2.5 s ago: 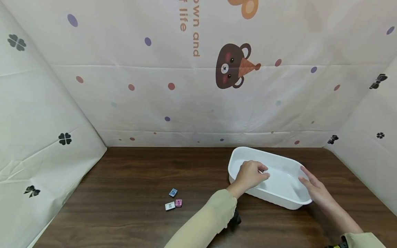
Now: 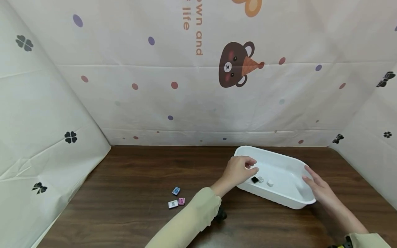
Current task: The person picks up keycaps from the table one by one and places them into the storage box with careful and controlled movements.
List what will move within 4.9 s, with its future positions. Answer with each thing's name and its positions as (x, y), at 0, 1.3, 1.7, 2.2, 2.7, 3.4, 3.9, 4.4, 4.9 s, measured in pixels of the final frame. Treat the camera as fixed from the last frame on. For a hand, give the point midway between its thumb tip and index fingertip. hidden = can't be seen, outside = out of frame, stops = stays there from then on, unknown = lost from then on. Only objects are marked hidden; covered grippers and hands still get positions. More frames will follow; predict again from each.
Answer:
left hand: (260, 167) (223, 168) (213, 172) (200, 180) (190, 185) (185, 195) (184, 201) (186, 205) (186, 207)

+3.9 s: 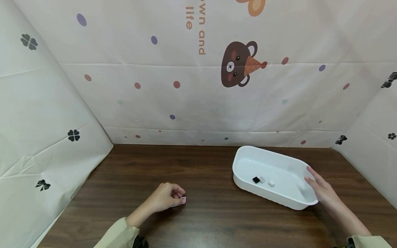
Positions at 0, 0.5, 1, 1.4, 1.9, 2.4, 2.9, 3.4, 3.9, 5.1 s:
pink keycap: (183, 200) (185, 202) (185, 202) (184, 201) (187, 195) (193, 190) (199, 186) (207, 182) (217, 176) (241, 168)
left hand: (186, 200) (187, 204) (187, 206) (186, 205) (189, 199) (195, 193) (202, 189) (209, 185) (220, 179) (246, 172)

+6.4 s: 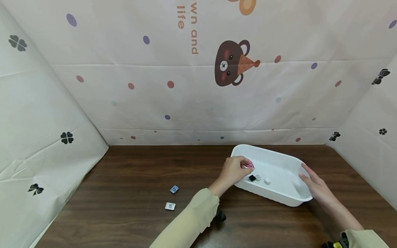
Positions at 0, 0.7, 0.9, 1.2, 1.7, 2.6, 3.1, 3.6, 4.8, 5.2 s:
pink keycap: (249, 165) (260, 166) (261, 167) (262, 169) (263, 175) (264, 185) stops
left hand: (256, 168) (266, 169) (266, 171) (267, 173) (266, 178) (263, 171) (261, 169) (252, 169) (223, 168) (210, 167)

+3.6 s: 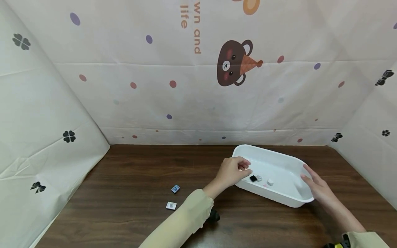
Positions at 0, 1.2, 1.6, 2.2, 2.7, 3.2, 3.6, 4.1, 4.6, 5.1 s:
left hand: (254, 169) (225, 168) (211, 167) (196, 170) (186, 173) (181, 175) (179, 178) (179, 186) (178, 191) (179, 190)

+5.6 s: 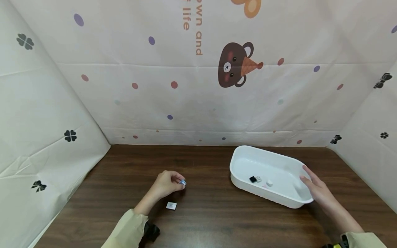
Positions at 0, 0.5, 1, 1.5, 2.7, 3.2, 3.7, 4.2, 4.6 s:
blue keycap: (183, 182) (192, 180) (202, 175) (213, 172) (239, 169) (246, 166) (255, 165) (264, 167) (269, 171)
left hand: (185, 186) (194, 183) (204, 178) (216, 175) (244, 170) (250, 168) (260, 167) (269, 168) (273, 173)

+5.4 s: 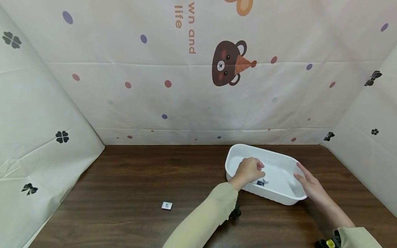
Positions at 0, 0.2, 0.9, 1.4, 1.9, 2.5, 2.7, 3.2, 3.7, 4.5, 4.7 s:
left hand: (266, 172) (265, 170) (257, 166) (249, 164) (237, 167) (219, 174) (212, 176) (197, 179) (187, 184) (176, 195) (173, 198)

